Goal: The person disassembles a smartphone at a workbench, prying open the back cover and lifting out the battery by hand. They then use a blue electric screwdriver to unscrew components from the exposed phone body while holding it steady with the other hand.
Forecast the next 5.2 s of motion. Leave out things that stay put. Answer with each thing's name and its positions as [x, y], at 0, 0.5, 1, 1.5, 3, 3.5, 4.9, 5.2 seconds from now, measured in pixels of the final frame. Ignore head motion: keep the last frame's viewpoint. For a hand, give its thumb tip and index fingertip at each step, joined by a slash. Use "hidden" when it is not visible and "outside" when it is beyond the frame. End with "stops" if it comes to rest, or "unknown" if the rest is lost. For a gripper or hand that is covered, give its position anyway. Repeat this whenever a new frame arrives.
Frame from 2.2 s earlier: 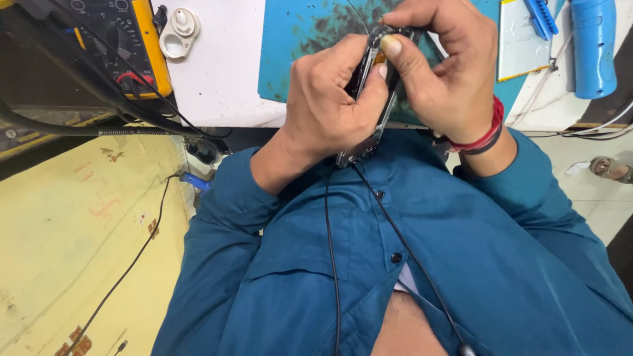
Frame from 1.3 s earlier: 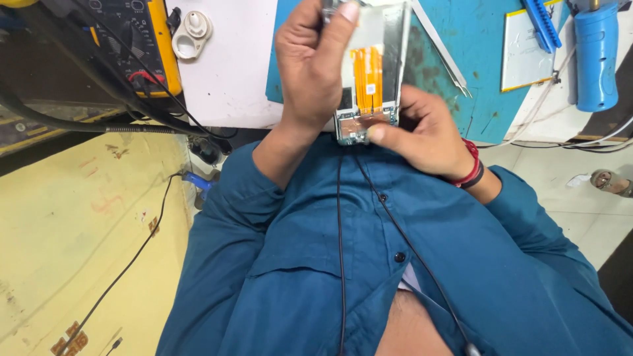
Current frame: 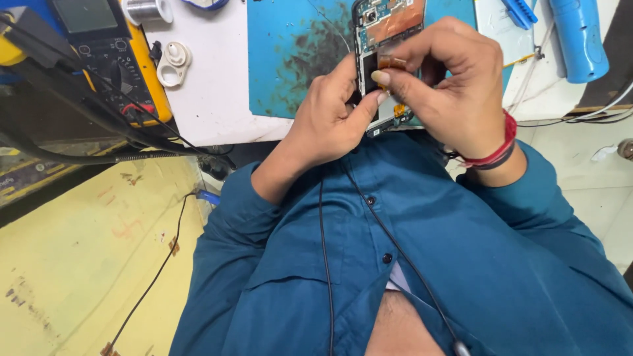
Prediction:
opened smartphone: [390, 57] [393, 66] [389, 68] [382, 63] [369, 53] [371, 52] [363, 47] [360, 47]
left hand: [378, 95]/[382, 61] [383, 101]/[393, 61] [378, 89]/[387, 63] [368, 78]/[378, 51] [364, 46]/[366, 45] [366, 48]/[355, 57] [363, 41]/[367, 28] [362, 39]/[365, 26]
right hand: [386, 74]/[401, 50] [403, 70]/[405, 60] [386, 63]/[407, 56] [381, 55]/[414, 9] [381, 48]/[393, 4] [376, 36]/outside [404, 19]/[391, 6] [391, 32]/[387, 1]

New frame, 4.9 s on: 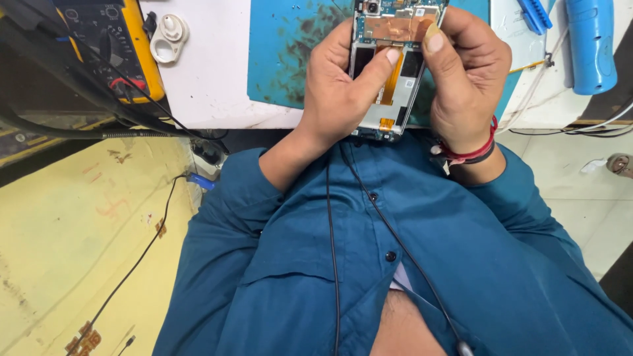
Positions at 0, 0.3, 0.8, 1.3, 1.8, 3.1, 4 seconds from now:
opened smartphone: [392, 59] [389, 60] [394, 63] [399, 63] [395, 57] [381, 73] [347, 53]
left hand: [391, 54]/[396, 42] [391, 52]/[396, 39] [404, 57]/[393, 49] [398, 80]/[387, 56] [396, 71]/[384, 53] [377, 60]/[386, 51] [280, 28]/outside
right hand: [436, 36]/[422, 23] [422, 48]/[419, 18] [414, 41]/[431, 3] [417, 55]/[444, 6] [411, 44]/[424, 20] [415, 63]/[419, 38] [508, 75]/[563, 47]

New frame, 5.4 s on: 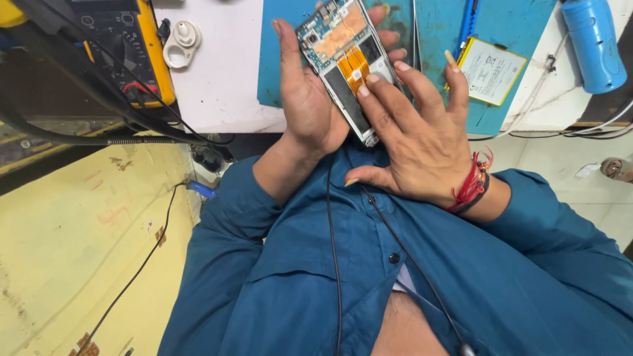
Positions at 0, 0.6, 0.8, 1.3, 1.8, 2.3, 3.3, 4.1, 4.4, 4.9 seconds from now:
opened smartphone: [350, 69] [360, 72] [359, 71] [365, 77] [366, 76] [372, 77] [352, 67] [356, 73] stops
left hand: [273, 29]/[366, 13] [282, 35]/[385, 35] [277, 39]/[377, 27] [285, 42]/[385, 39] [288, 38]/[388, 38] [299, 43]/[390, 46] [274, 30]/[367, 23] [284, 40]/[376, 34] stops
right hand: [344, 177]/[366, 90] [329, 173]/[365, 74] [332, 178]/[359, 88] [335, 179]/[360, 84] [337, 176]/[365, 86] [333, 175]/[369, 78] [350, 170]/[367, 92] [327, 173]/[357, 80] stops

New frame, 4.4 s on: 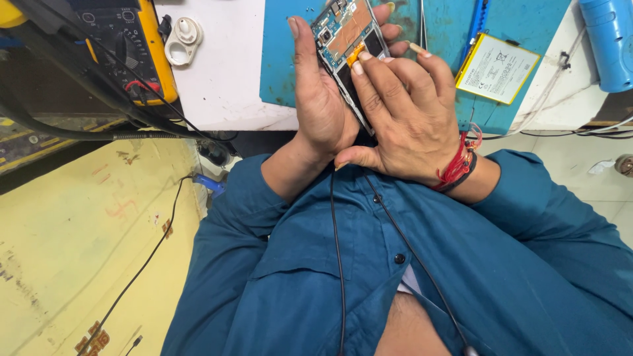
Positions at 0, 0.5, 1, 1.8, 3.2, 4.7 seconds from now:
opened smartphone: [362, 61] [366, 63] [364, 60] [372, 62] [347, 51] [360, 51]
white phone battery with yellow edges: [498, 69] [498, 69] [498, 69] [498, 69] [468, 59] [373, 68]
left hand: [286, 27]/[379, 20] [290, 27]/[383, 22] [281, 29]/[376, 10] [296, 32]/[386, 25] [251, 7]/[361, 3] [367, 40]/outside
right hand: [332, 163]/[362, 67] [332, 161]/[363, 65] [339, 164]/[366, 72] [340, 164]/[367, 61] [494, 60]/[489, 49] [386, 73]/[387, 71]

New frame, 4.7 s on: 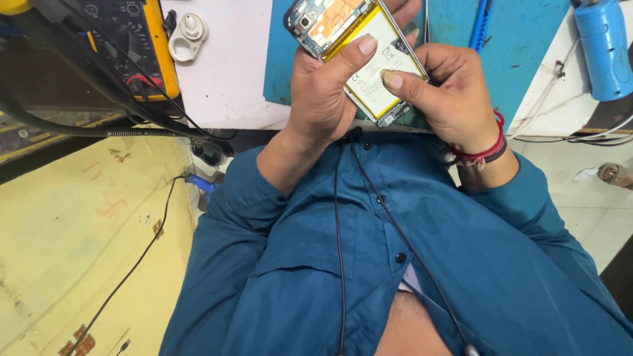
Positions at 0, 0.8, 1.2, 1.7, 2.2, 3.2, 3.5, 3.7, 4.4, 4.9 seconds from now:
opened smartphone: [360, 51] [368, 58] [363, 53] [349, 31] [385, 30] [417, 109] [419, 109] [424, 97] [392, 35] [354, 38]
white phone battery with yellow edges: [374, 67] [380, 85] [377, 82] [357, 25] hidden hidden hidden hidden hidden hidden
left hand: [368, 40]/[377, 0] [381, 62]/[384, 35] [375, 59]/[375, 20] [281, 24]/outside [329, 20]/outside [393, 117]/[404, 96] [393, 120]/[401, 98] [391, 106]/[404, 87] [357, 33]/[354, 7] [360, 40]/[368, 24]
right hand: [385, 74]/[386, 72] [385, 21]/[403, 5] [369, 7]/outside [383, 68]/[388, 37] [406, 55]/[424, 54] [404, 117]/[424, 93] [408, 115]/[425, 94] [419, 106]/[434, 82] [437, 58]/[439, 36] [382, 83]/[376, 65]

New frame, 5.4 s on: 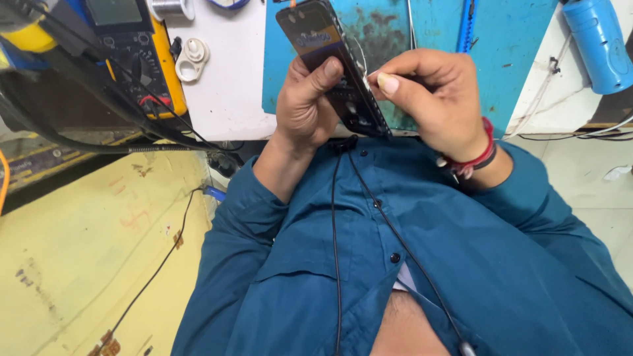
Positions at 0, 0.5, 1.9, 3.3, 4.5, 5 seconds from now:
opened smartphone: [334, 69] [340, 80] [349, 80] stops
left hand: [333, 65]/[343, 50] [340, 77]/[349, 62] [353, 73]/[364, 62] [355, 72]/[363, 60] stops
right hand: [384, 81]/[375, 79] [380, 89]/[375, 87] [387, 85]/[385, 88] stops

